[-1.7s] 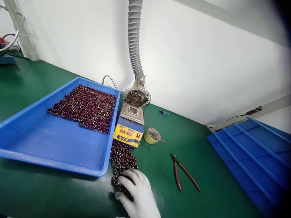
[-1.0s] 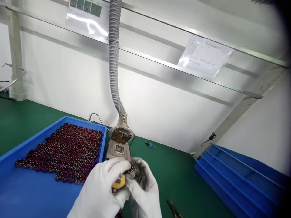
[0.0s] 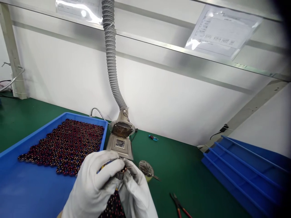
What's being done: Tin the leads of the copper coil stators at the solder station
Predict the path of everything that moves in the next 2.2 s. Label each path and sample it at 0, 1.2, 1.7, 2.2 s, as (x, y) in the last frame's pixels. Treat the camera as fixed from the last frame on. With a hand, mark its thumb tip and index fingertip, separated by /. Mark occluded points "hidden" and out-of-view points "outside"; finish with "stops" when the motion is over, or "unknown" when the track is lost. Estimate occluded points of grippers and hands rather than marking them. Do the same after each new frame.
copper coil stator: (122, 173) (116, 175) (116, 176) (117, 179)
left hand: (116, 174)/(123, 165) (115, 181)/(123, 166) (108, 177)/(115, 173) (108, 179)/(114, 176)
right hand: (126, 174)/(123, 160) (125, 172)/(119, 166) stops

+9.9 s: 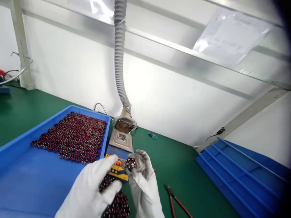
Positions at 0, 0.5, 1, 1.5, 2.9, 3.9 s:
copper coil stator: (131, 163) (129, 162) (127, 165) (130, 168) (129, 160) (125, 166)
thin dark pick tool: (97, 180) (121, 153) hidden hidden hidden (102, 158)
left hand: (112, 180)/(114, 158) (126, 161)/(133, 156) (126, 166)/(130, 158) (126, 164)/(131, 162) (116, 165)/(122, 150) (117, 162)/(119, 159)
right hand: (132, 169)/(139, 154) (135, 161)/(133, 152) (136, 165)/(131, 155) (154, 163)/(149, 165) (136, 160)/(128, 154) (130, 167)/(127, 155)

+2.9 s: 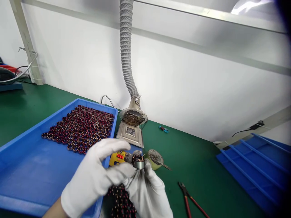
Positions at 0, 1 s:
copper coil stator: (139, 161) (134, 170)
left hand: (123, 165)/(129, 149) (124, 164)/(125, 162)
right hand: (147, 162)/(137, 153) (140, 171)/(135, 154)

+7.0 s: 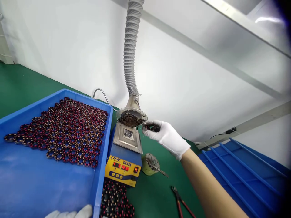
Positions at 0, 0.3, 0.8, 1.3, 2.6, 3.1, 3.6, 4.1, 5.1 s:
copper coil stator: (145, 128) (141, 144) (30, 174) hidden hidden hidden hidden hidden hidden
copper coil stator: hidden hidden hidden hidden (166, 196) (163, 211) (151, 190) (146, 186) (149, 187)
thin dark pick tool: hidden hidden hidden outside (146, 179) (132, 181) (116, 182) (99, 184) hidden
right hand: (144, 132)/(142, 126) (140, 145)/(139, 139) (31, 178)/(31, 173) (67, 167)/(65, 160) (177, 197)/(160, 166) (165, 200)/(171, 200) (159, 190)/(153, 171) (155, 189)/(143, 170) (158, 183)/(150, 172)

